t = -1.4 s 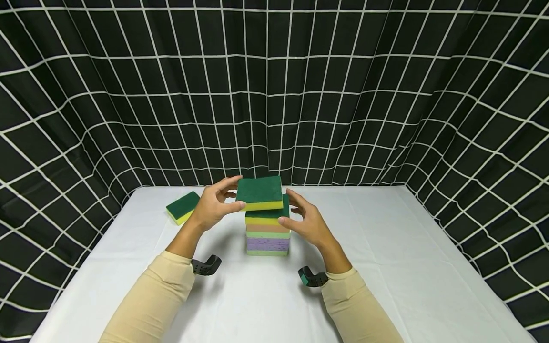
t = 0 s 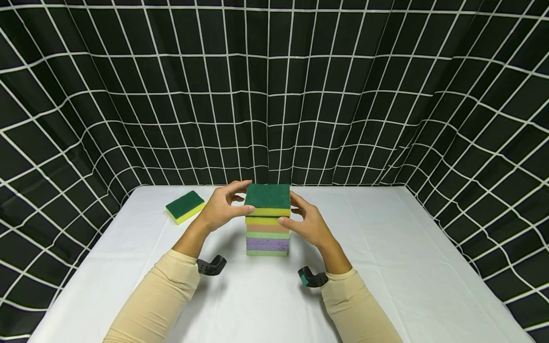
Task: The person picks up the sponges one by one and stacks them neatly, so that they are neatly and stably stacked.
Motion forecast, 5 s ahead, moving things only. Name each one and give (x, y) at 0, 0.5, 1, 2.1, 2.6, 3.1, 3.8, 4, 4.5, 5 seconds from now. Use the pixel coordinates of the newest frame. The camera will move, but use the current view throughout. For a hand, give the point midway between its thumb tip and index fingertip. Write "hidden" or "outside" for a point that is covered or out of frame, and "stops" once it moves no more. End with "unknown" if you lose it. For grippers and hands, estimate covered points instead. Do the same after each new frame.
left hand: (258, 195) (258, 195) (258, 193) (256, 193) (222, 183) (180, 182) (164, 192) (165, 194) (175, 203) (180, 210)
right hand: (287, 204) (287, 203) (295, 195) (288, 192) stops

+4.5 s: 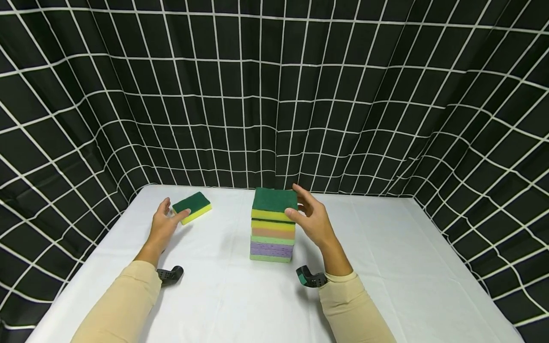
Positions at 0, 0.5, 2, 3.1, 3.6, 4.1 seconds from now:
yellow sponge with green scouring top: (192, 207) (192, 207) (172, 199) (187, 187) (195, 186) (219, 184)
left hand: (182, 204) (186, 211) (169, 200) (188, 185) (200, 183) (221, 181)

